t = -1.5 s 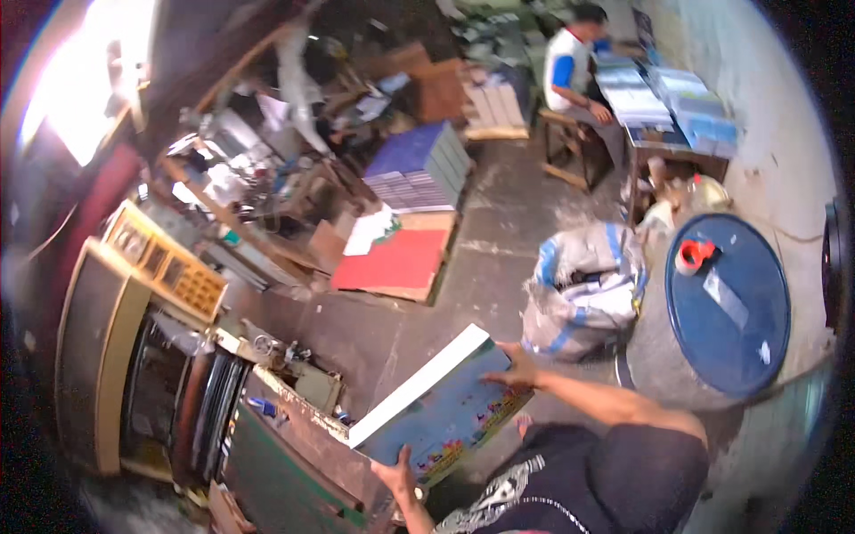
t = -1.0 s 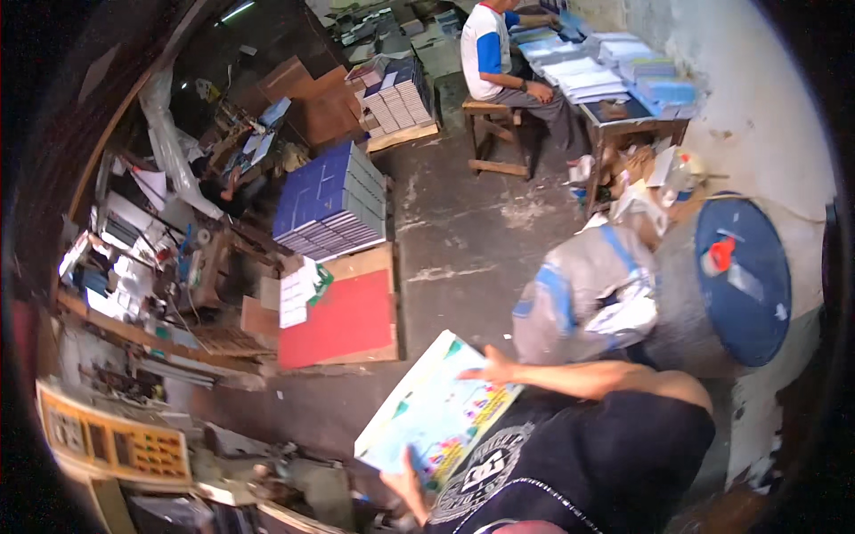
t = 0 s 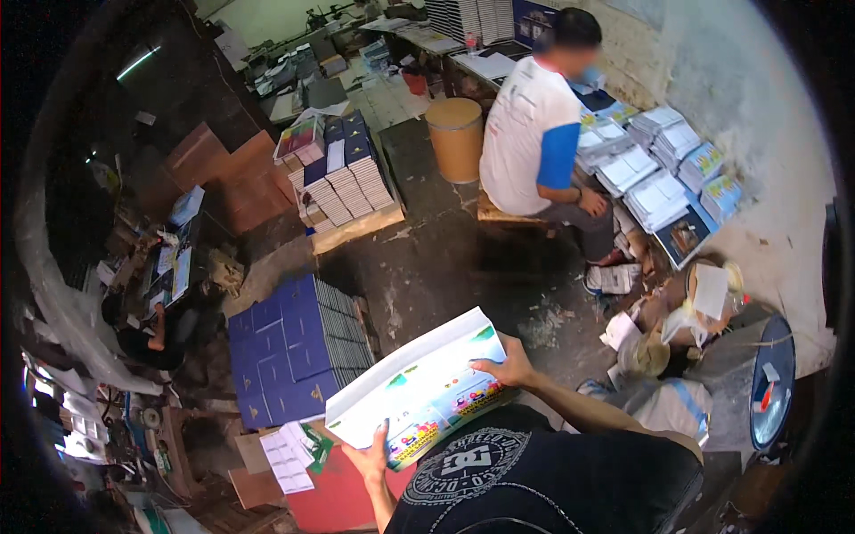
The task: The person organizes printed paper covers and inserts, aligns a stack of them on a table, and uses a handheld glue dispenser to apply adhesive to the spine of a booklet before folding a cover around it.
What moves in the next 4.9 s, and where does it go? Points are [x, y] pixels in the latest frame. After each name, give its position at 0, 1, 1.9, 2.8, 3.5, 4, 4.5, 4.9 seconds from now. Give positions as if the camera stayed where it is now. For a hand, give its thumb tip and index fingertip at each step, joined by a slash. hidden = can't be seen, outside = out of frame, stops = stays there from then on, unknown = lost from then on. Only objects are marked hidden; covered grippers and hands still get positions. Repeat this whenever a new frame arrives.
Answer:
thick stack of blue printed covers: [425, 394] [383, 119] [453, 68] [496, 61] [508, 75] [504, 81] [507, 68] [498, 57]
left hand: [383, 424]/[365, 417] [355, 136]/[346, 134] [439, 65]/[438, 64] [483, 53]/[482, 56] [500, 71]/[497, 75] [496, 76]/[495, 79] [505, 72]/[504, 78] [495, 63]/[501, 71]
right hand: [473, 364]/[476, 345] [416, 104]/[426, 105] [469, 70]/[479, 76] [515, 69]/[520, 77] [523, 82]/[524, 91] [522, 86]/[524, 93] [530, 85]/[532, 95] [531, 81]/[532, 92]

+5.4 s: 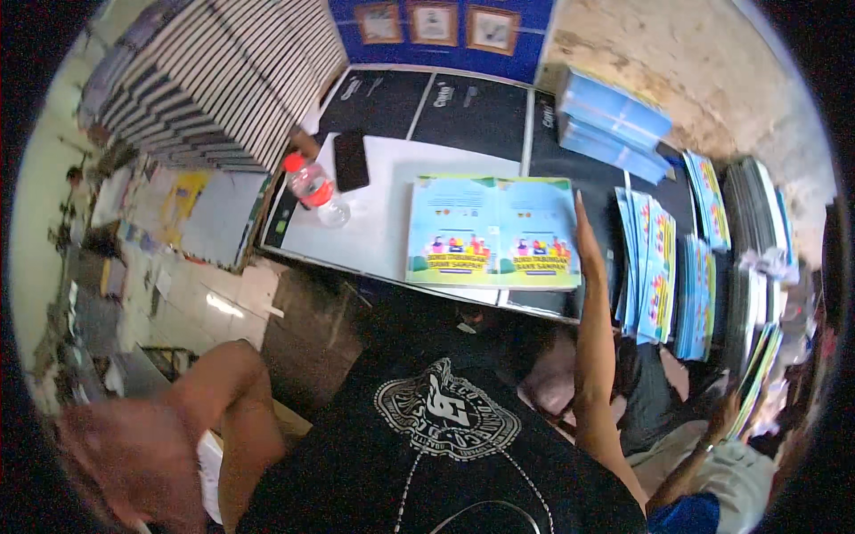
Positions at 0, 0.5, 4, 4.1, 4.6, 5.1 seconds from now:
black-and-white cord lanyard: hidden hidden [808, 204] [827, 267] [802, 334] [807, 357]
right hand: [576, 201]/[557, 213] [640, 257]/[623, 245] unknown

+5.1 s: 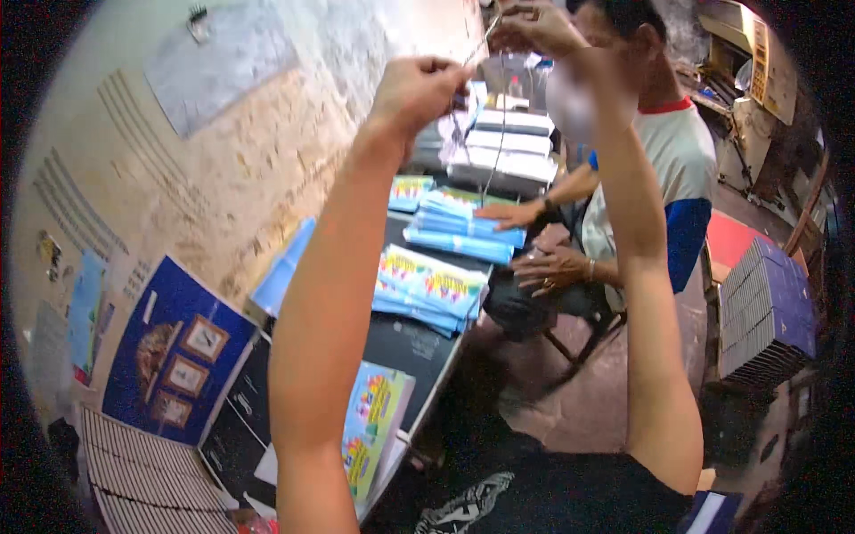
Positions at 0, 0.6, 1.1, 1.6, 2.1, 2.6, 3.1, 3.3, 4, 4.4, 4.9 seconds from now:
thick stack of blue printed covers: [374, 427] [374, 427] [374, 427] [374, 427] [374, 427] [374, 427] [374, 427] [374, 427] [374, 427] [322, 427] [322, 410]
clear plastic bottle with red cap and label: [268, 526] [268, 526] [268, 526] [268, 526] [268, 526] [268, 526] [268, 523] outside outside stops
black-and-white cord lanyard: [484, 140] [484, 160] [497, 161] hidden hidden hidden hidden hidden hidden hidden hidden
left hand: [479, 70]/[470, 80] [472, 79]/[479, 93] [481, 93]/[479, 102] [512, 129]/[502, 122] [444, 430]/[430, 414] [316, 531]/[312, 525] [283, 508]/outside outside outside [338, 480]/[341, 478] [336, 474]/[337, 470]
right hand: [501, 20]/[497, 23] [502, 35]/[497, 27] [514, 24]/[497, 25] [550, 23]/[528, 25] [546, 105]/[537, 101] [324, 310]/[319, 302] [411, 317]/[411, 313] [412, 314]/[415, 316] [413, 319]/[414, 317] [373, 350]/[382, 344] [353, 345]/[387, 344]

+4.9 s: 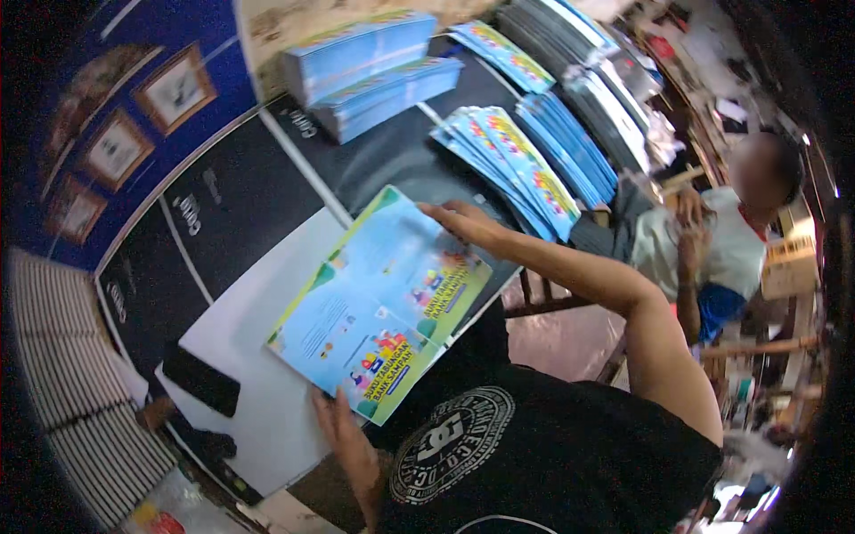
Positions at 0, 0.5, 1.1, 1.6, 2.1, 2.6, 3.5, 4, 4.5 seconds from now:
thick stack of blue printed covers: [381, 304] [379, 312] [379, 294] [357, 307] [381, 303] [377, 312] [384, 314] [386, 311] [379, 312]
left hand: [338, 390]/[322, 374] [303, 362]/[306, 353] [289, 363]/[286, 351] [327, 372]/[294, 360] [320, 379]/[253, 362] [313, 409]/[244, 346] [327, 390]/[258, 372] [318, 403]/[260, 392] [323, 402]/[266, 393]
right hand: [421, 212]/[437, 223] [403, 242]/[414, 250] [440, 259]/[441, 236] [427, 275]/[425, 229] [476, 253]/[448, 201] [498, 256]/[423, 184] [470, 269]/[438, 196] [464, 285]/[448, 209] [460, 278]/[441, 223]

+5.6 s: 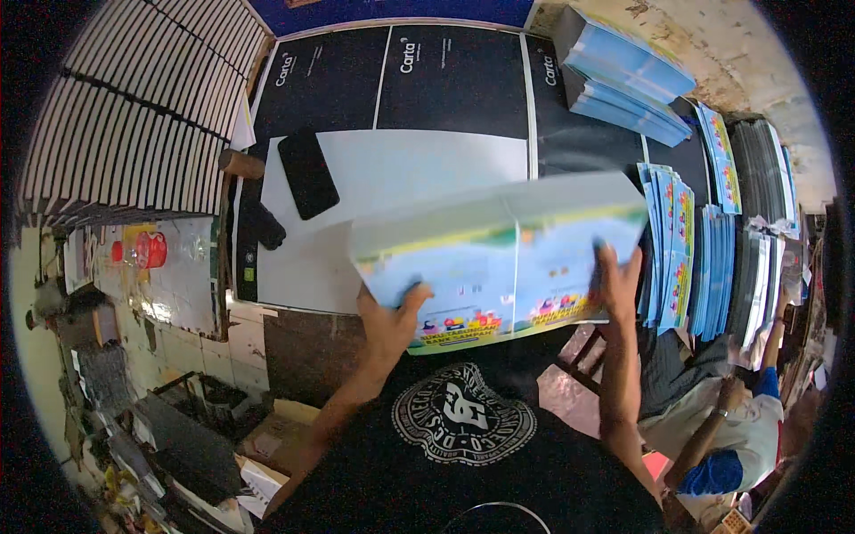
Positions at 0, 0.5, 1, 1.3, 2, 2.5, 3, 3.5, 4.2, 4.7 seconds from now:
thick stack of blue printed covers: [505, 267] [506, 169] [498, 112] [514, 100] [506, 82] stops
left hand: [423, 279]/[405, 263] [487, 240]/[476, 216] [474, 167]/[457, 155] [497, 141]/[484, 133] [402, 194]/[376, 181] [333, 510]/[340, 467] [256, 502]/[269, 456] [254, 507]/[303, 465] [356, 512]/[519, 498] outside/[540, 480]
right hand: [600, 244]/[611, 234] [516, 89]/[548, 82] outside [670, 218]/[647, 193] [565, 250]/[570, 238] [580, 249]/[579, 242] [589, 256]/[585, 245] [576, 250]/[576, 243] [575, 242]/[577, 236] [521, 148]/[522, 119]

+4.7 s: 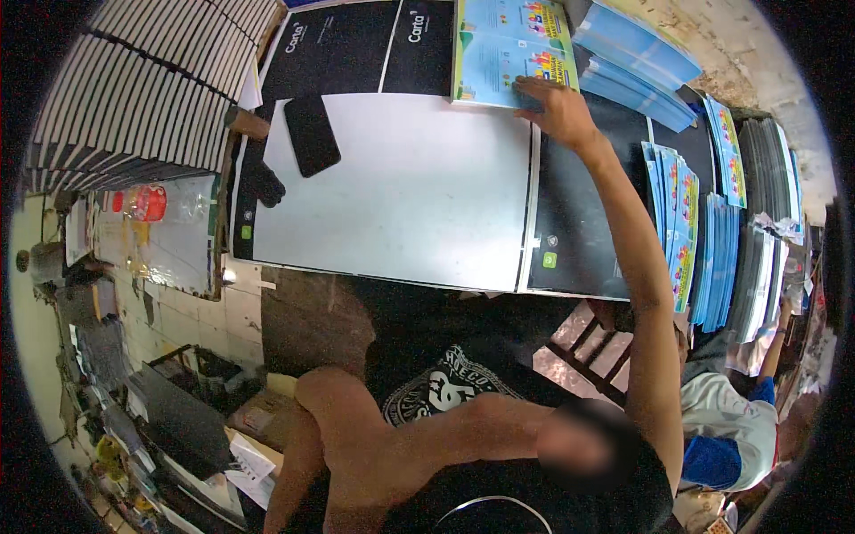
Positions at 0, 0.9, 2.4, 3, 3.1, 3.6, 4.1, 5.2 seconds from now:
thin batch of white-backed covers: [514, 47] [505, 51] [538, 130] [488, 196] [490, 203] [494, 204] [485, 217] [475, 255]
left hand: [353, 504]/[533, 444] [276, 462]/[598, 335] [401, 117]/[371, 83] [411, 212]/[396, 195] [406, 210]/[388, 192] [404, 217]/[391, 201] [401, 220]/[393, 205] [404, 277]/[389, 268]
right hand: [521, 112]/[523, 84] [516, 85]/[523, 82] [698, 188]/[678, 187] [558, 230]/[564, 217] [563, 228]/[568, 218] [564, 231]/[565, 225] [541, 240]/[546, 229] [536, 292]/[539, 289]

